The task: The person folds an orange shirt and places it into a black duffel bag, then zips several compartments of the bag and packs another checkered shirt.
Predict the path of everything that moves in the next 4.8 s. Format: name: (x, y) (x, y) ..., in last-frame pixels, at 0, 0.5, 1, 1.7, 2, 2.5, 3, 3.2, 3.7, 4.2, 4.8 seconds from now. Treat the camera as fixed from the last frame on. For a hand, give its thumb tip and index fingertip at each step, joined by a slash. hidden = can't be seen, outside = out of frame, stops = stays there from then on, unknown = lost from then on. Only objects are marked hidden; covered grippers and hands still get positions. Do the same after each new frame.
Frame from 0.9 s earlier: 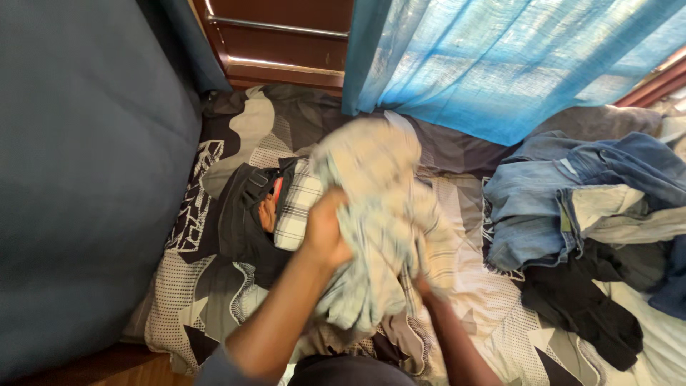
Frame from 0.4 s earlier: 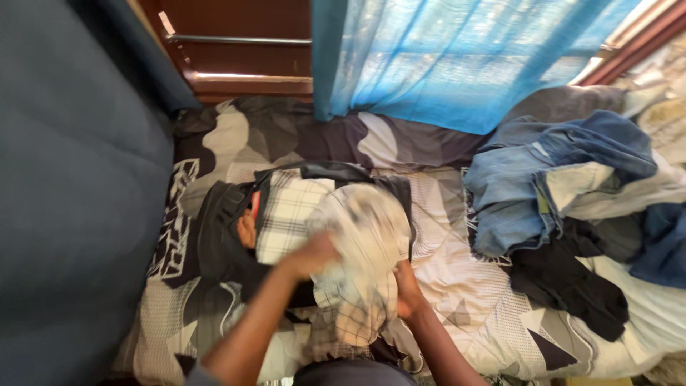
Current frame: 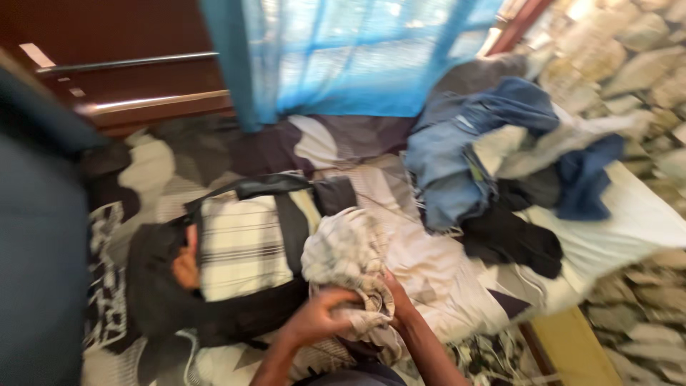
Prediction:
light fine-checkered shirt: (348, 263) (496, 288) outside (470, 162) stops
cream and black plaid shirt: (242, 247) (242, 247) (242, 247) (242, 247) (242, 247) (242, 247) (256, 235) (253, 236) (349, 206) (334, 222) (316, 249)
left hand: (350, 315)/(353, 296) (395, 301)/(401, 310) (562, 203)/(542, 167) (382, 272)/(384, 270) (305, 279)/(308, 278) (274, 279)/(274, 275) (264, 276)/(265, 271) (265, 276)/(265, 270) (297, 274)/(303, 272) (281, 239)/(293, 239) (259, 268)/(240, 265)
right hand: (376, 272)/(366, 262) (422, 323)/(420, 312) (617, 189)/(604, 184) (407, 275)/(400, 275) (352, 267)/(347, 269) (293, 252)/(291, 248) (269, 248)/(268, 247) (263, 250)/(261, 242) (373, 197)/(369, 183) (314, 263)/(298, 238) (368, 244)/(374, 231)

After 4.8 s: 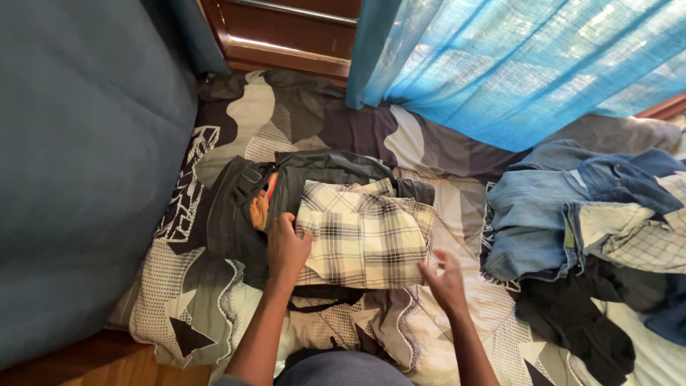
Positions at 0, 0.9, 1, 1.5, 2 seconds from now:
cream and black plaid shirt: (362, 238) (309, 224) (293, 219) (297, 223) (316, 224)
left hand: (313, 236)/(297, 225) (240, 214)/(234, 200) (203, 202)/(204, 189) (173, 192)/(182, 175) (201, 177)/(202, 169)
right hand: (423, 262)/(433, 252) (417, 238)/(427, 230) (409, 236)/(420, 230) (449, 241)/(452, 240) (468, 240)/(463, 233)

